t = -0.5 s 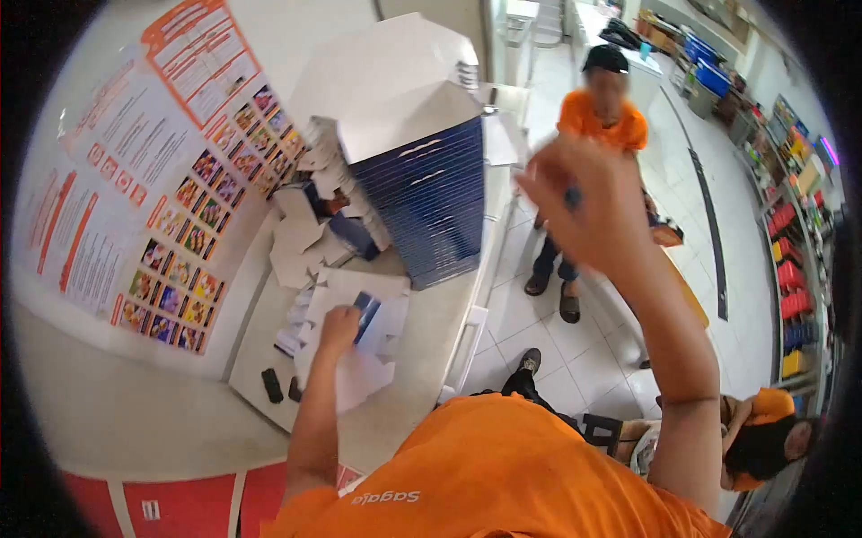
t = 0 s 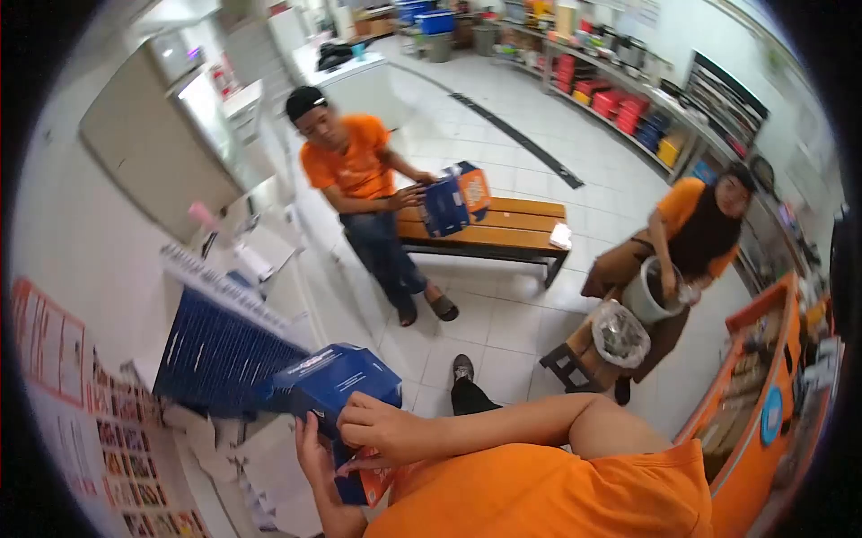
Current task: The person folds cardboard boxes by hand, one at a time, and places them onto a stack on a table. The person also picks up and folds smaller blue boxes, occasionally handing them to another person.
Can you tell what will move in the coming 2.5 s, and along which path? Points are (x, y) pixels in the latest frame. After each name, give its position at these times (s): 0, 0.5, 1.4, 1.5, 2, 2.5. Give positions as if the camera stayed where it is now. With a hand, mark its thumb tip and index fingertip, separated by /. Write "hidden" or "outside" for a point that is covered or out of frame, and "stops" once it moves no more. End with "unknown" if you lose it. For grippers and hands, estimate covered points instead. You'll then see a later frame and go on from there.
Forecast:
blue cardboard box: (337, 397) (401, 349) (434, 424) (433, 419) (449, 382) (412, 387)
left hand: (308, 407)/(308, 398) (404, 354)/(410, 353) (435, 425)/(432, 420) (436, 423)/(434, 417) (409, 375)/(433, 361) (417, 379)/(420, 369)
right hand: (357, 460)/(356, 440) (422, 377)/(429, 367) (444, 422)/(452, 410) (459, 385)/(470, 373) (471, 401)/(456, 380) (442, 415)/(427, 389)

